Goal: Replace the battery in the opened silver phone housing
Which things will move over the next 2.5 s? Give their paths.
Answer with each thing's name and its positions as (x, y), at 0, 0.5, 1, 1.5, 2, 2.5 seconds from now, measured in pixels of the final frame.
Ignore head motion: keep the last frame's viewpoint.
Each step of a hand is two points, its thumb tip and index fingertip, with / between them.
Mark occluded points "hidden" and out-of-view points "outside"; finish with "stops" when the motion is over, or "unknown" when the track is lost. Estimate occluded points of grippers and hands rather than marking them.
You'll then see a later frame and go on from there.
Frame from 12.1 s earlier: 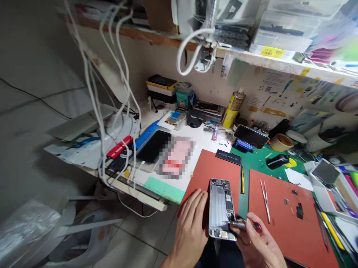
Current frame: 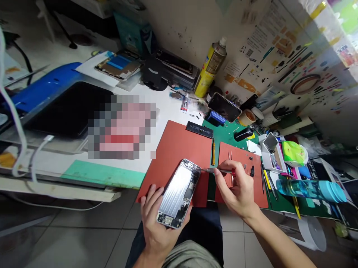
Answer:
precision screwdriver with red cap: (220, 170) (215, 164) (213, 163) (207, 164) stops
right hand: (218, 172)/(220, 171) (215, 165)/(215, 165) (213, 165)/(213, 164) (203, 165)/(202, 168) (202, 162)/(202, 166) (203, 161)/(202, 166)

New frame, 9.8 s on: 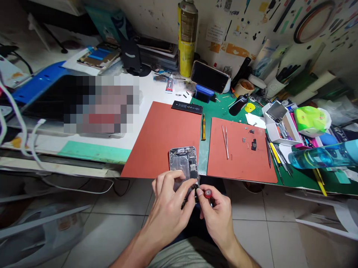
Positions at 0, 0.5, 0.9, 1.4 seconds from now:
left hand: (188, 190)/(196, 182) (187, 189)/(191, 184) (185, 188)/(188, 179) (181, 194)/(183, 197)

